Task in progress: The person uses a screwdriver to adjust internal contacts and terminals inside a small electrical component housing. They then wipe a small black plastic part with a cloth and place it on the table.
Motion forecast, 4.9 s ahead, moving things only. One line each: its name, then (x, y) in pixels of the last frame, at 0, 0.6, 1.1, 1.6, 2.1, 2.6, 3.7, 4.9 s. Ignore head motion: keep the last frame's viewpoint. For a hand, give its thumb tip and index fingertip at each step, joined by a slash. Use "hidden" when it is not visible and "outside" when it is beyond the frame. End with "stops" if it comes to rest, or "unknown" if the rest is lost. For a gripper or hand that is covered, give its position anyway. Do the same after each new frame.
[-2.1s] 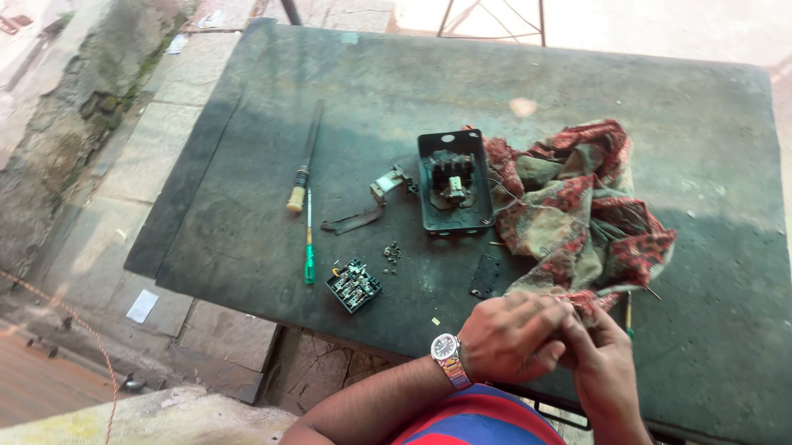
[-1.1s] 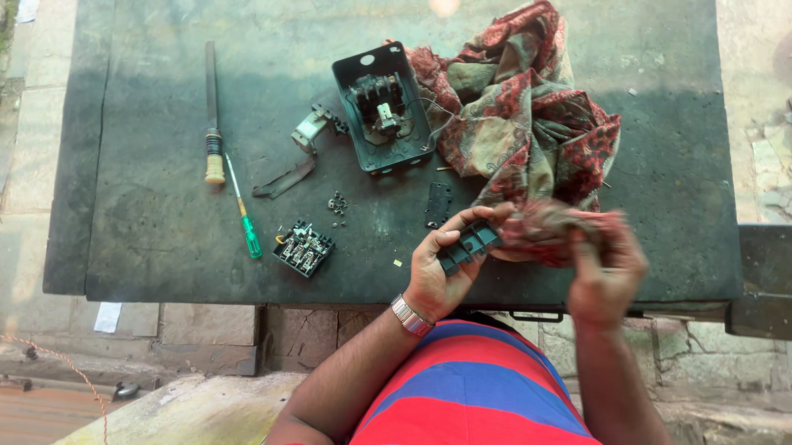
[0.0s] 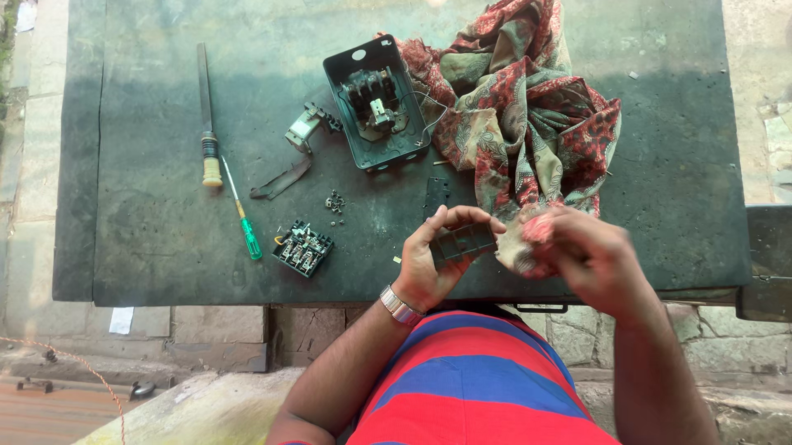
red and beige patterned cloth: (522, 130) (527, 121) (520, 125) (530, 143) (535, 154) (517, 157) (474, 143) (475, 137)
black ribbed plastic part: (463, 244) (495, 231) (482, 234) (411, 206) hidden hidden (378, 213) (378, 213)
flat black plastic plate: (436, 199) (436, 199) (436, 199) (436, 199) (436, 199) (413, 221) (441, 241) (420, 249)
left hand: (440, 202)/(485, 215) (465, 202)/(501, 197) (455, 199)/(487, 188) (422, 198)/(420, 178) (418, 213)/(398, 183) (388, 236)/(367, 218) (418, 223)/(447, 203) (413, 235)/(457, 223)
right hand: (549, 249)/(538, 238) (500, 270)/(497, 250) (514, 223)/(512, 209) (689, 200)/(694, 189) (700, 208)/(700, 213) (638, 237)/(648, 229) (508, 251)/(506, 239) (457, 286)/(442, 268)

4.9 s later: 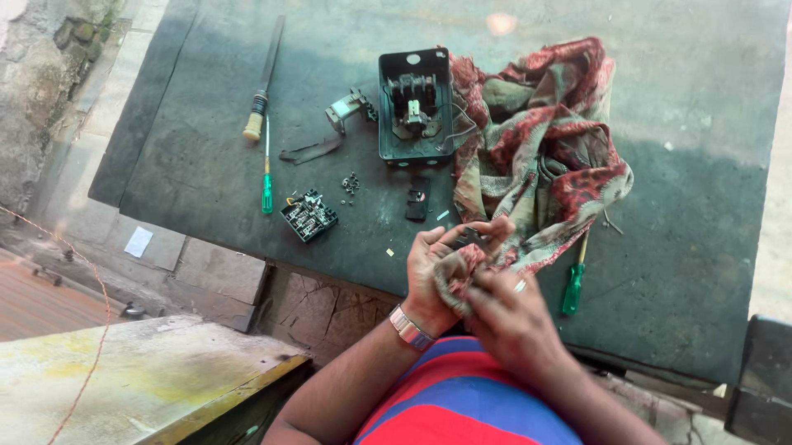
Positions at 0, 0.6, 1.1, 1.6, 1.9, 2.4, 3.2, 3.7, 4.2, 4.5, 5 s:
red and beige patterned cloth: (538, 155) (536, 144) (535, 142) (541, 155) (543, 150) (519, 157) (517, 164) (505, 160) (510, 152) (524, 159) (525, 159)
flat black plastic plate: (465, 242) (475, 263) (476, 258) (478, 254) (475, 246) (481, 268) (468, 249) (488, 258) (479, 272) (478, 283) (484, 249)
left hand: (445, 232)/(492, 232) (452, 218)/(506, 227) (452, 208)/(497, 220) (449, 214)/(502, 223) (450, 203)/(500, 216) (526, 253)/(530, 232) (471, 196)/(515, 206) (476, 195)/(545, 210) (485, 208)/(539, 208) (478, 223)/(528, 222) (471, 214)/(520, 207)
right hand: (474, 293)/(467, 271) (493, 273)/(496, 260) (488, 290)/(478, 268) (500, 279)/(493, 254) (498, 276)/(493, 253) (566, 257)/(573, 246) (540, 250)/(553, 236) (532, 251)/(532, 250) (549, 249)/(545, 248) (539, 254)/(539, 252) (506, 275)/(516, 253)

